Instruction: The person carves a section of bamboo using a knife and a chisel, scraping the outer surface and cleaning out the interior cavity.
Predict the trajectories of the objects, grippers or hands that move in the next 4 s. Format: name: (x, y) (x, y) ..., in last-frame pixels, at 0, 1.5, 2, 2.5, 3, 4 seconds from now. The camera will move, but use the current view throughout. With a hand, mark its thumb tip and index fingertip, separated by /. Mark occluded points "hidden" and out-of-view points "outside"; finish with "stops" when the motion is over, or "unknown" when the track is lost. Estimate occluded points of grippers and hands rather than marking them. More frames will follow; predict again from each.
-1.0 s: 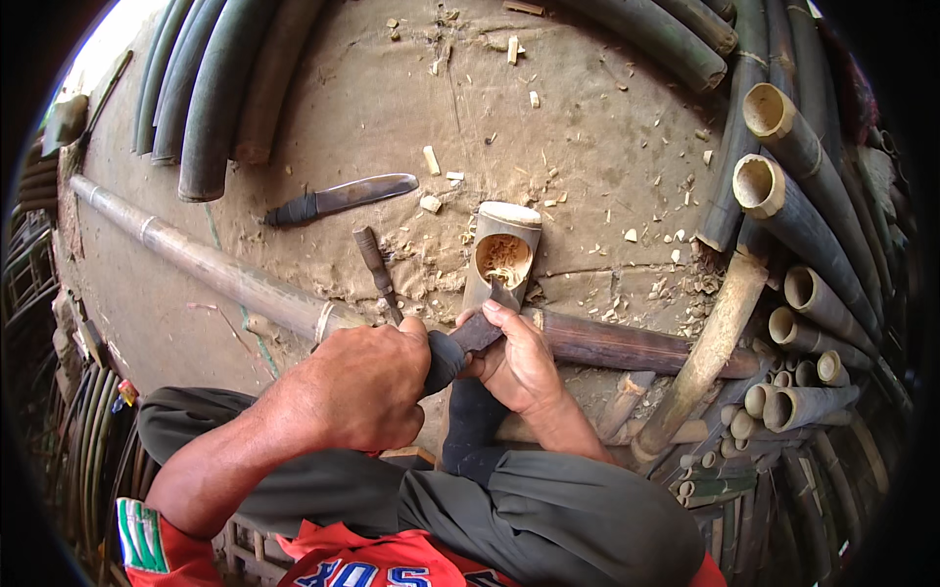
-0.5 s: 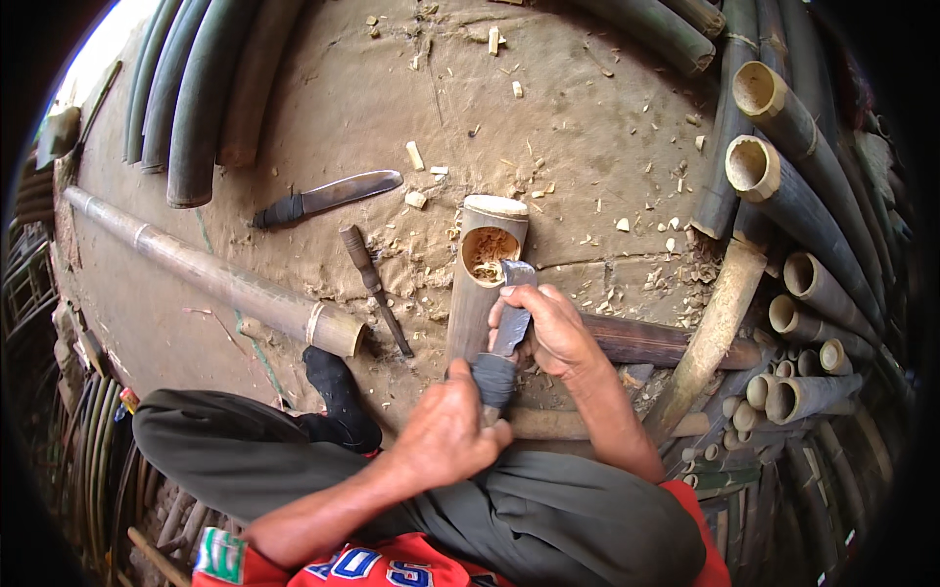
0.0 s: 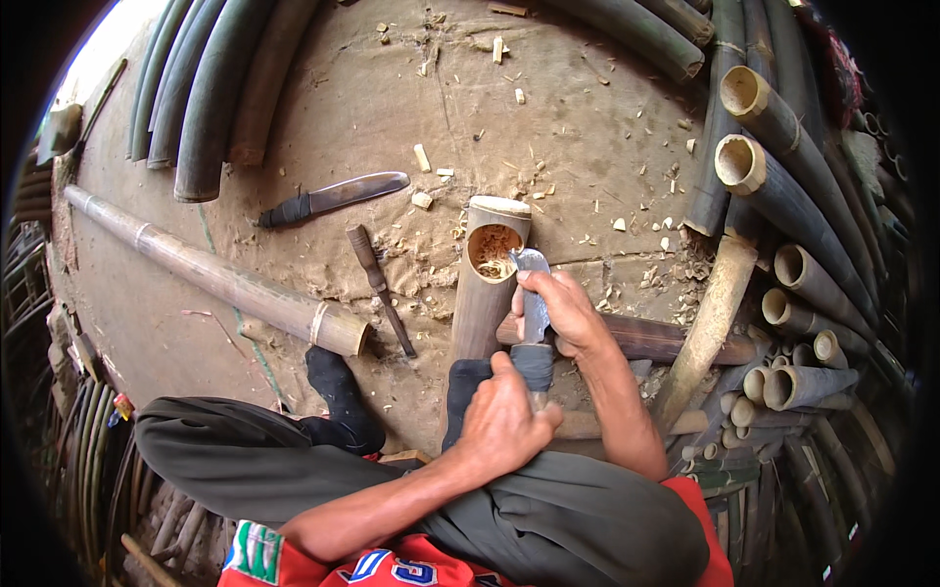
curved carving knife with grey wrapped handle: (533, 345) (467, 362) (428, 297) (516, 355) (437, 279) hidden
left hand: (544, 406)/(504, 377) (396, 389)/(400, 363) (354, 312)/(352, 303) (514, 414)/(483, 386) (378, 299)/(368, 283) (588, 255)/(645, 183)
right hand: (522, 272)/(514, 304) (502, 332)/(470, 327) (465, 282)/(427, 287) (514, 311)/(511, 337) (475, 248)/(437, 258) (592, 244)/(606, 221)

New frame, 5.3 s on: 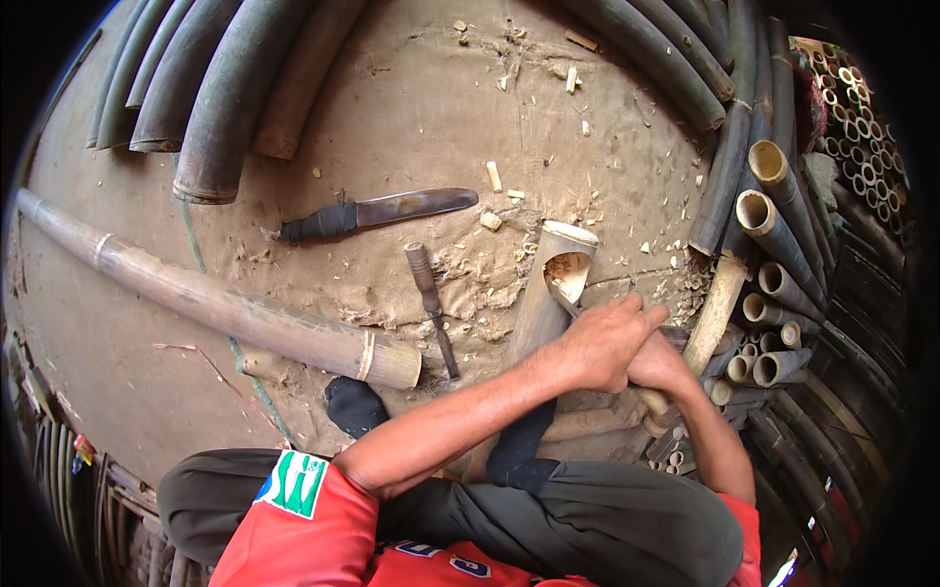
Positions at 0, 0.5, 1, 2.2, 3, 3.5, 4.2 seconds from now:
curved carving knife with grey wrapped handle: (605, 340) (604, 311) (597, 305) (600, 323) (532, 368) (514, 343) (632, 277)
left hand: (615, 365)/(658, 312) (620, 348)/(664, 309) (632, 326)/(645, 247) (631, 344)/(657, 276) (483, 413)/(484, 377) (470, 377)/(458, 358) (547, 217)/(496, 201)
right hand: (593, 359)/(590, 329) (604, 331)/(605, 303) (610, 322)/(602, 311) (614, 346)/(602, 315) (562, 336)/(535, 343) (546, 317)/(515, 326) (633, 288)/(646, 266)

